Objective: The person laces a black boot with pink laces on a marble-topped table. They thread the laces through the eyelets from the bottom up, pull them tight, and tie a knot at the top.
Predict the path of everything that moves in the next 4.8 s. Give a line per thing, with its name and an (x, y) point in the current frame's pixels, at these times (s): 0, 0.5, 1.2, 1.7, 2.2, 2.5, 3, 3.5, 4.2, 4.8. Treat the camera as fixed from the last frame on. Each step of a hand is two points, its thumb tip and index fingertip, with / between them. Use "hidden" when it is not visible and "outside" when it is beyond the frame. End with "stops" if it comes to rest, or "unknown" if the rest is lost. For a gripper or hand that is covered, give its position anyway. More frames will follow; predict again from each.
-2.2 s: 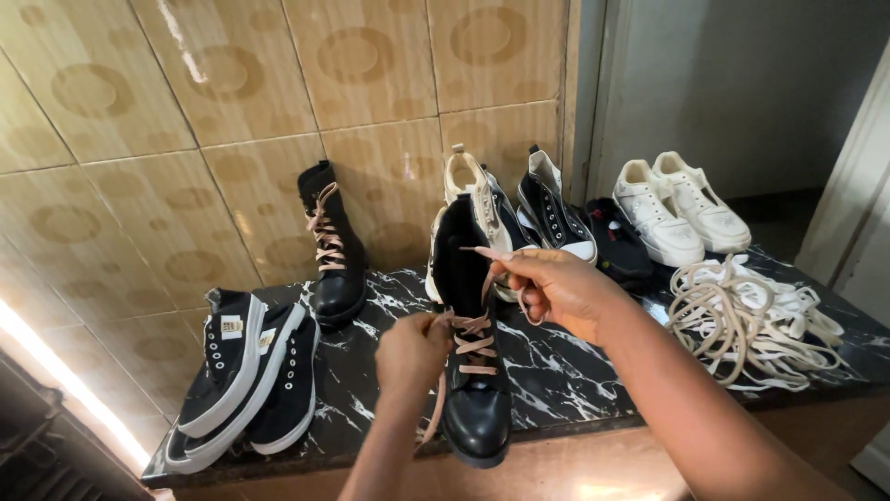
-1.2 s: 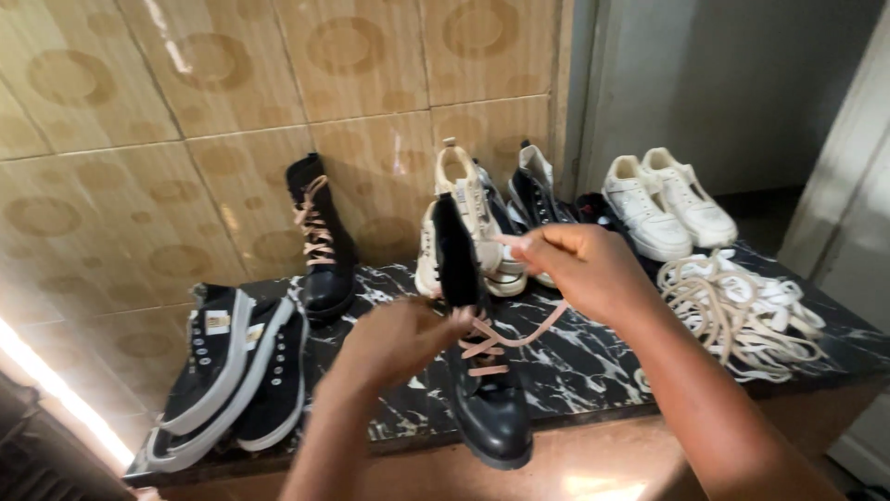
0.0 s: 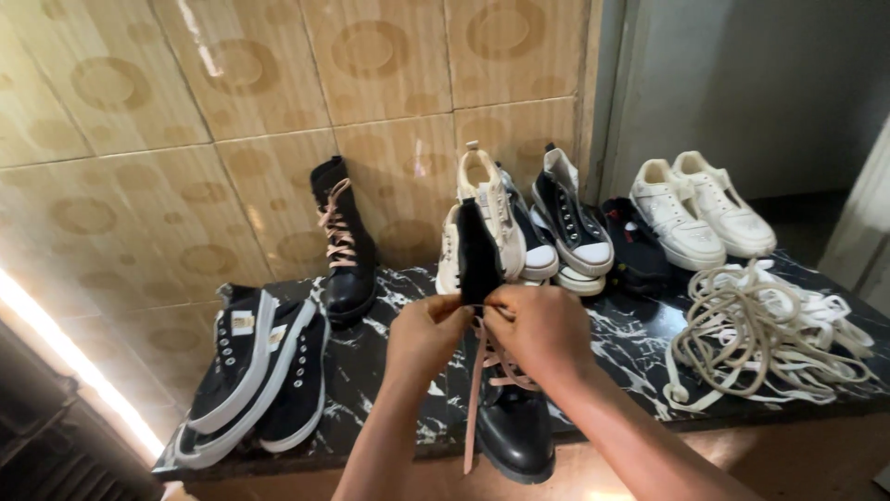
pink shoelace: (487, 348) (487, 353) (497, 335) (490, 332) (492, 343) (537, 298) (510, 349) (505, 348) (513, 351) (520, 359)
left hand: (466, 304)/(456, 297) (462, 316)/(459, 309) (467, 324)/(455, 290) (397, 343)/(396, 343) (431, 331)/(434, 291) (547, 313)/(554, 275) (510, 309)/(511, 294) (495, 301)/(490, 310) (483, 305)/(478, 311) (508, 306)/(500, 314)
right hand: (482, 309)/(485, 300) (474, 311)/(473, 297) (497, 335)/(525, 302) (469, 366)/(497, 367) (504, 317)/(500, 334) (560, 290)/(550, 308) (529, 299)/(522, 296) (509, 311)/(510, 303) (518, 311)/(509, 305) (520, 311)/(512, 303)

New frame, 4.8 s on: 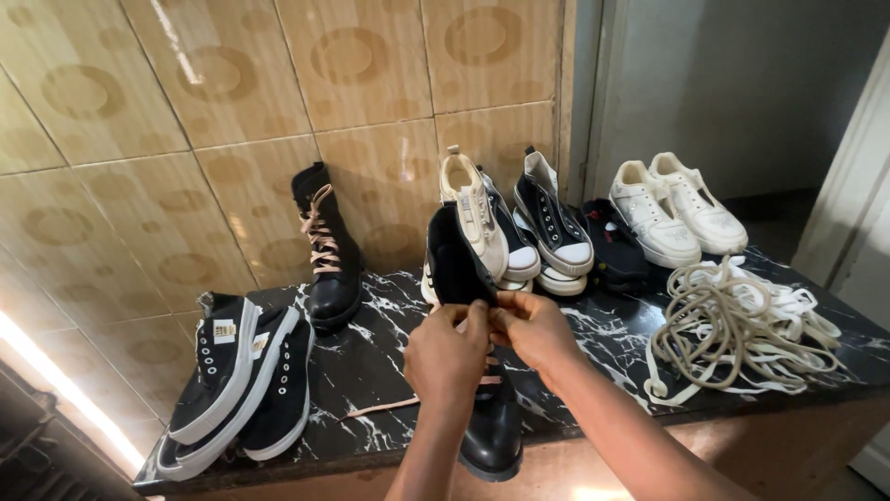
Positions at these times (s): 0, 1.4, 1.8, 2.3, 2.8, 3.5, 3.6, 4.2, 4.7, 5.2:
black leather boot: (481, 356) (476, 353) (475, 358) (454, 356) (471, 348) (463, 355) stops
pink shoelace: (491, 356) (490, 340) (483, 343) (454, 336) (468, 329) (479, 340) (478, 344) (431, 332) (448, 336) (455, 342)
left hand: (475, 305)/(469, 313) (468, 303)/(464, 306) (466, 299)/(457, 293) (421, 311)/(413, 318) (415, 310)/(410, 311) (470, 317)/(474, 294) (466, 316)/(473, 305) (407, 296)/(409, 295) (417, 294)/(417, 297) (415, 295)/(416, 295)
right hand: (491, 310)/(484, 302) (489, 308)/(481, 302) (545, 290)/(535, 291) (526, 296)/(527, 285) (493, 296)/(493, 303) (479, 243)/(478, 245) (463, 244)/(457, 241) (434, 299)/(437, 293) (442, 292)/(443, 288) (442, 295)/(442, 293)

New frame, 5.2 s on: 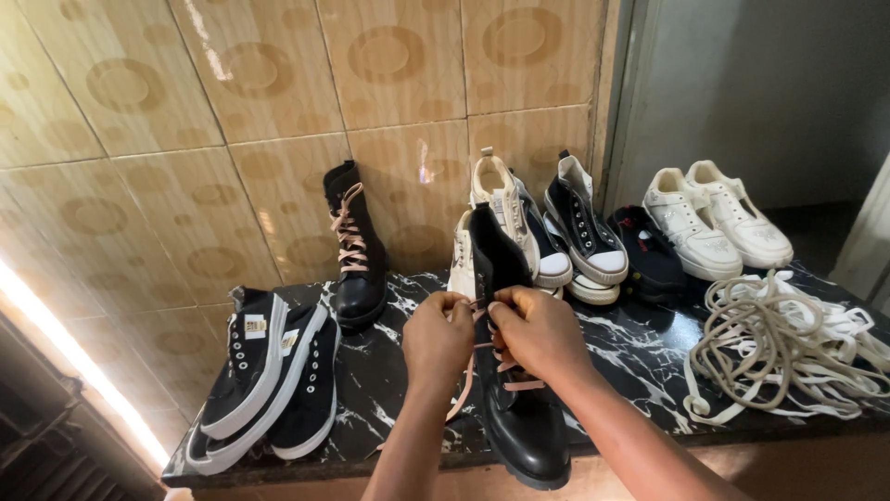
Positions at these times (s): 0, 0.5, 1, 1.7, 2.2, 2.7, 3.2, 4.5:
black leather boot: (513, 362) (512, 363) (525, 360) stops
pink shoelace: (503, 354) (504, 363) (523, 352) (519, 338) (522, 322) (530, 339) (524, 326) (535, 361)
left hand: (462, 303)/(461, 303) (471, 300)/(470, 299) (509, 309)/(468, 261) (496, 355)/(480, 342) (560, 324)/(575, 342) (488, 338)/(503, 351) (529, 322)/(521, 328) (521, 293)/(510, 292)
right hand: (492, 305)/(490, 302) (495, 299)/(488, 296) (526, 269)/(528, 264) (570, 313)/(561, 315) (557, 386)/(548, 390) (627, 302)/(616, 303) (627, 286)/(614, 277) (535, 307)/(533, 278)

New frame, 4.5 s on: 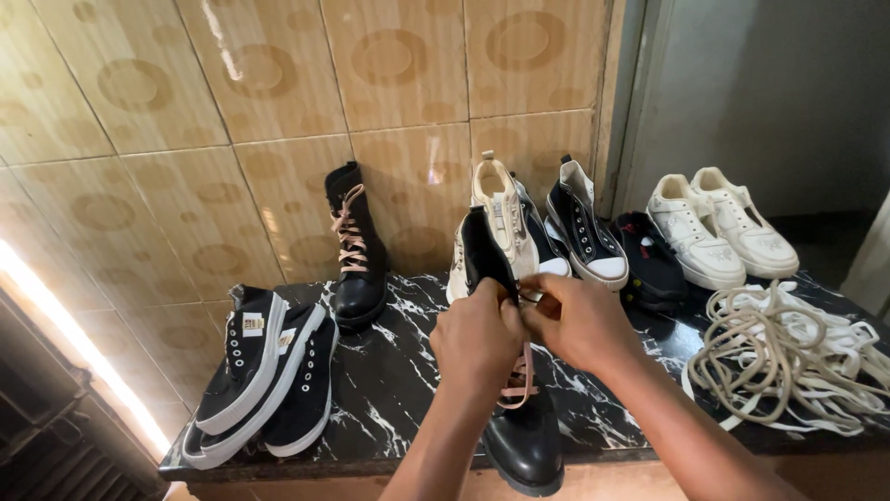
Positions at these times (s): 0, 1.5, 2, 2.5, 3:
black leather boot: (510, 367) (499, 383) (497, 390) (498, 384) (492, 357)
pink shoelace: (521, 367) (497, 359) (499, 360) (500, 356) (494, 330)
left hand: (509, 299)/(499, 298) (477, 312)/(475, 302) (467, 308)/(470, 298) (463, 288)/(469, 289) (454, 290)/(457, 283)
right hand: (524, 313)/(523, 284) (522, 327)/(527, 320) (551, 289)/(535, 301) (559, 292)/(545, 304) (529, 276)/(524, 286)

